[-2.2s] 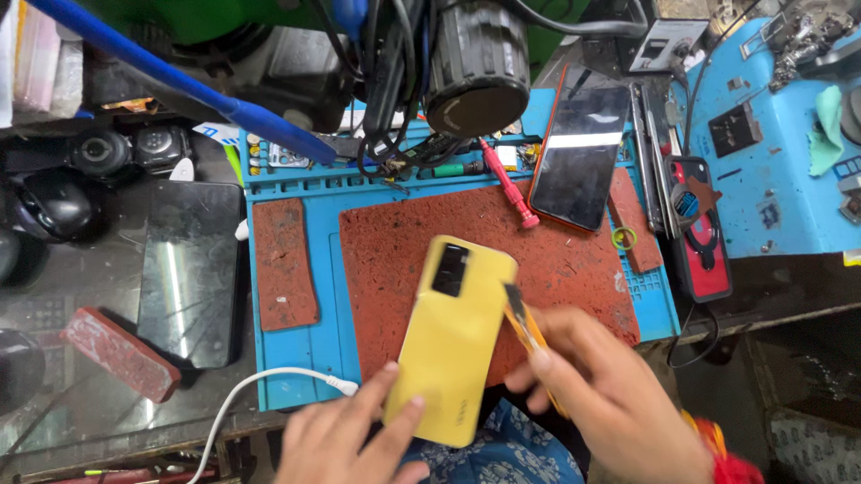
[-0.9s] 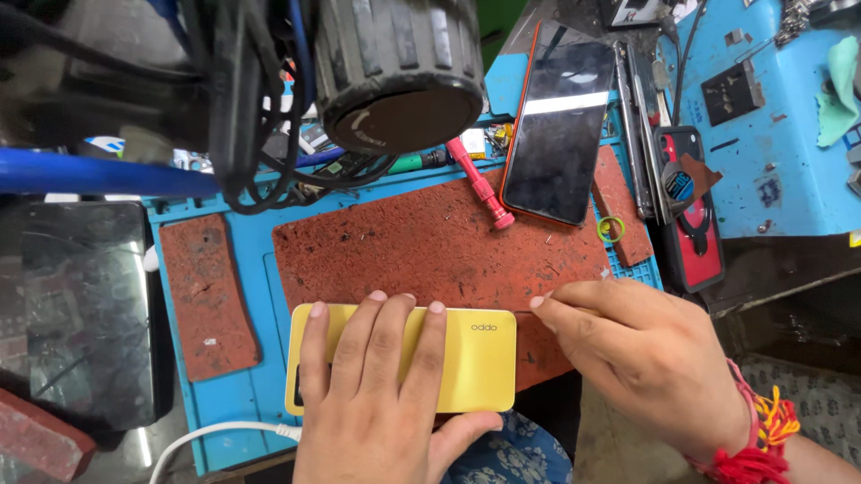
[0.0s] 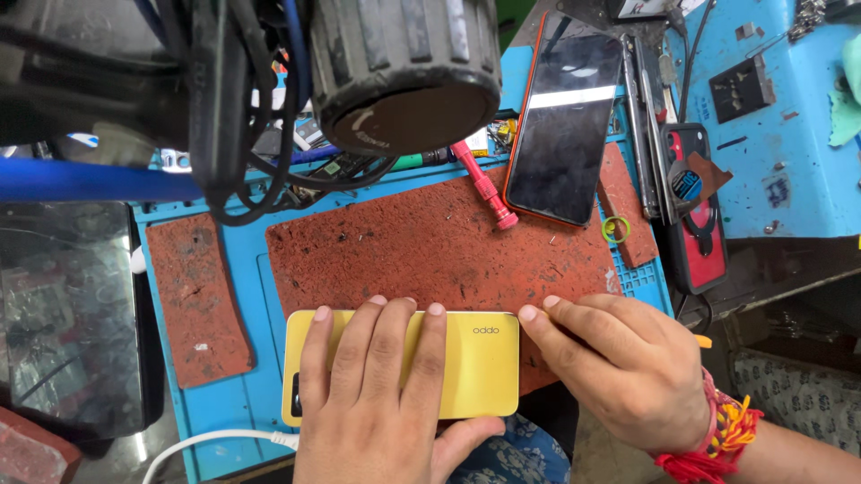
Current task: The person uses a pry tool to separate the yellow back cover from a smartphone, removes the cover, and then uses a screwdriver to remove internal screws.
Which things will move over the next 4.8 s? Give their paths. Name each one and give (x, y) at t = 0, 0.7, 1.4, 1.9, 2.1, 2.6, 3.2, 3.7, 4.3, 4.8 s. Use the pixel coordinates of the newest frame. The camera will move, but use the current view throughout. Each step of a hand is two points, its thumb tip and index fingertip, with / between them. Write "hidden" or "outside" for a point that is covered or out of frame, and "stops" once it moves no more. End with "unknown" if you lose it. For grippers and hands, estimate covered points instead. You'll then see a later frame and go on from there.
orange utility knife: (612, 328) (611, 323) (597, 312) (597, 310) (596, 311) (600, 319) (606, 334) (606, 329) (597, 317) (606, 323)
right hand: (551, 350)/(528, 309) (556, 358)/(524, 309) (555, 328)/(525, 305) (541, 325)/(520, 308) (547, 326)/(520, 309) (530, 333)/(514, 312) (553, 352)/(522, 310) (557, 361)/(523, 312) (538, 335)/(524, 312) (550, 339)/(540, 307)

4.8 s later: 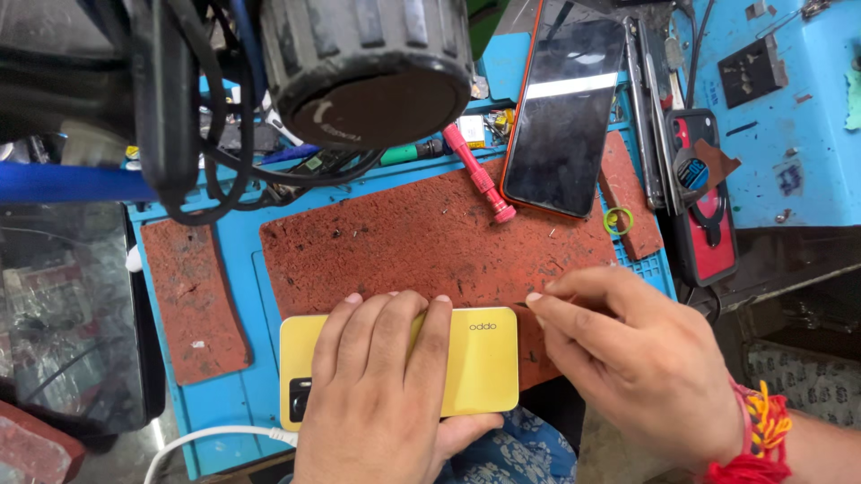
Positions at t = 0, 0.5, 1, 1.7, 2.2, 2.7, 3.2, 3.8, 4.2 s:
orange utility knife: (605, 316) (603, 322) (597, 330) (602, 347) (606, 322) (610, 329) (605, 307) (593, 296) (593, 301)
left hand: (493, 432)/(440, 301) (501, 422)/(437, 302) stops
right hand: (549, 332)/(538, 299) (544, 333)/(533, 305) (538, 331)/(532, 304) (528, 336)/(520, 305) (536, 328)/(523, 306) (540, 338)/(519, 303) (536, 324)/(523, 301) (545, 315)/(522, 294) (532, 321)/(513, 298)

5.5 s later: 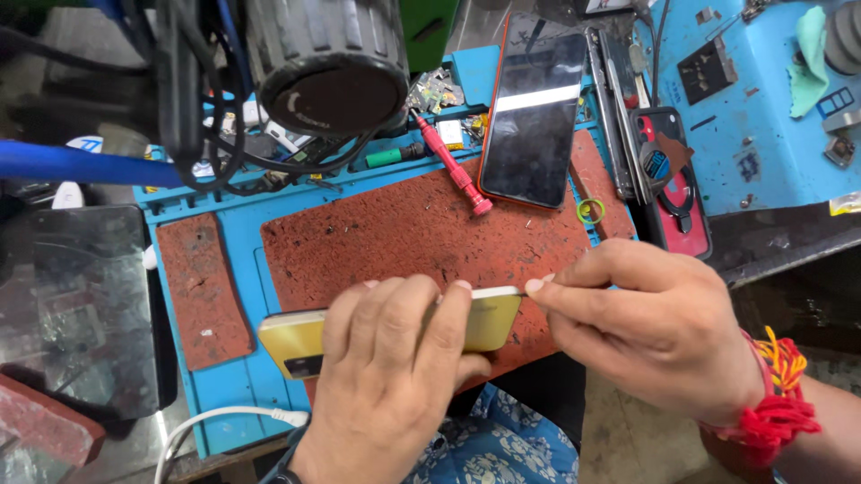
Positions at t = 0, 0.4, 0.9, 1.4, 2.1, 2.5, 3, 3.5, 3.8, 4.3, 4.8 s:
yellow Oppo smartphone: (390, 332) (384, 350) (384, 359) (384, 364) (383, 361) (384, 360) (383, 363) (382, 363) (382, 362) (383, 369) (382, 360)
orange utility knife: (612, 300) (609, 329) (606, 335) (605, 346) (614, 361) (608, 351) (604, 341) (601, 339) (610, 359) (601, 347) (603, 361)
left hand: (486, 367)/(463, 285) (483, 354)/(464, 307) (465, 364)/(476, 327) (504, 364)/(510, 349) (509, 373)/(510, 342) (502, 369)/(499, 342) (503, 372)/(503, 352) (509, 369)/(510, 348) (512, 366)/(514, 339) (514, 360)/(514, 351) (518, 367)/(518, 343)
right hand: (555, 314)/(540, 288) (543, 335)/(536, 315) (555, 351)/(533, 331) (553, 357)/(529, 341) (542, 369)/(540, 341) (548, 368)/(538, 333) (554, 363)/(533, 347) (551, 362)/(527, 348) (538, 361)/(544, 340) (556, 366)/(533, 357) (525, 360)/(538, 347)

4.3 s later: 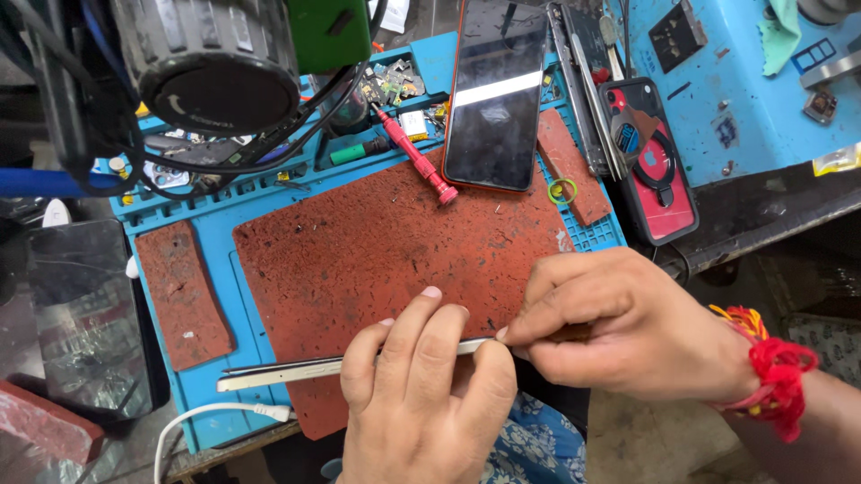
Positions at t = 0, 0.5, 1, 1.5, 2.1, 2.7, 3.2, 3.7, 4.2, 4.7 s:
yellow Oppo smartphone: (358, 366) (358, 357) (359, 361) (361, 356) (359, 364) (357, 349) (382, 351) (360, 353) (354, 332) (356, 321)
orange utility knife: (579, 333) (578, 348) (576, 334) (589, 351) (577, 342) (574, 276) (567, 246) stops
left hand: (491, 352)/(489, 342) (496, 358)/(494, 333) (495, 363)/(491, 342) (488, 361)/(491, 335) (493, 367)/(493, 348) (484, 367)/(482, 331) (483, 342)/(426, 361) (404, 335)/(378, 352) (388, 326)/(374, 321) (378, 325)/(363, 326)
right hand: (538, 355)/(513, 348) (506, 351)/(514, 337) (531, 358)/(512, 346) (522, 355)/(521, 339) (532, 362)/(517, 350) (532, 270)/(517, 251) (496, 365)/(521, 310) (440, 318)/(433, 318) (432, 304)/(422, 315) (422, 292)/(411, 289)

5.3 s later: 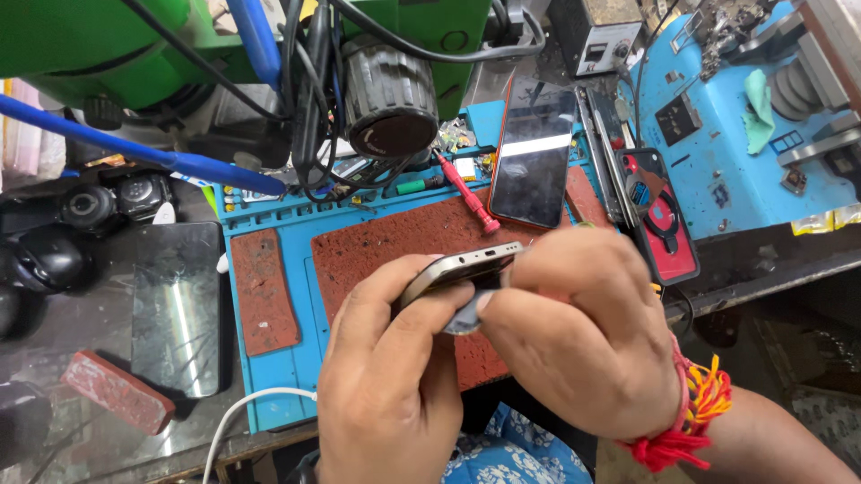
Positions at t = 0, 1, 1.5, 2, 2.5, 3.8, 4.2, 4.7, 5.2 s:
yellow Oppo smartphone: (437, 302) (476, 281) (487, 301) (464, 304) (451, 292) (424, 321) (419, 334) stops
left hand: (438, 325)/(457, 281) (445, 322)/(467, 243) (471, 328)/(463, 266) (447, 327)/(439, 275) (426, 322)/(433, 271) (388, 338)/(379, 294) (401, 350)/(382, 303) (407, 355)/(384, 307) (416, 357)/(395, 306)
right hand: (479, 303)/(488, 295) (515, 299)/(531, 270) (497, 311)/(539, 286) (478, 313)/(510, 294) (471, 325)/(474, 311) (433, 333)/(451, 272) (424, 332)/(453, 297) (423, 335)/(445, 274) (421, 334)/(444, 306)

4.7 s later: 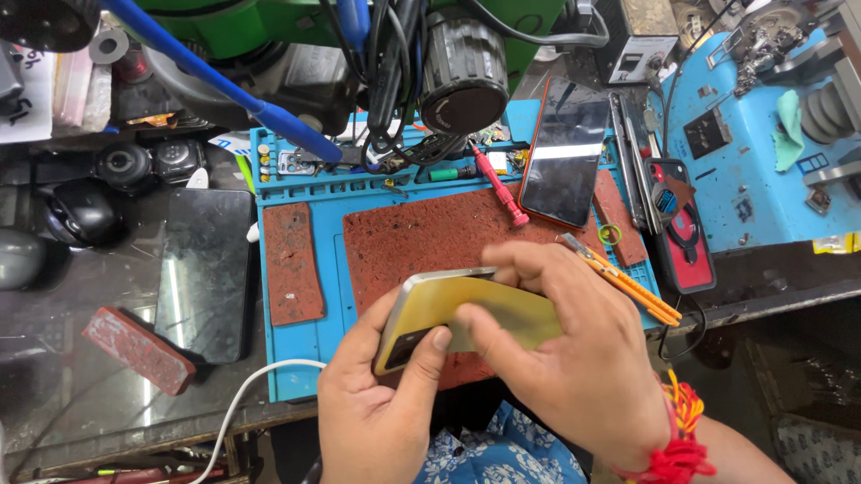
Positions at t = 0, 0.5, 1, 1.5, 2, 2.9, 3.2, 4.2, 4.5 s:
yellow Oppo smartphone: (460, 317) (459, 317) (465, 315) (464, 322) (464, 321) (466, 325) (466, 327) (467, 323) (453, 295)
left hand: (443, 335)/(421, 287) (453, 338)/(433, 287) (449, 337)/(429, 287) (457, 344)/(437, 289) (455, 345)/(436, 289) (462, 350)/(444, 292) (464, 356)/(449, 290) (462, 345)/(442, 284) (437, 317)/(414, 264)
right hand: (469, 315)/(496, 256) (467, 313)/(494, 287) (450, 327)/(489, 254) (453, 324)/(484, 303) (456, 333)/(485, 251) (456, 341)/(485, 325) (448, 362)/(479, 298) (458, 352)/(458, 319) (493, 332)/(497, 257)

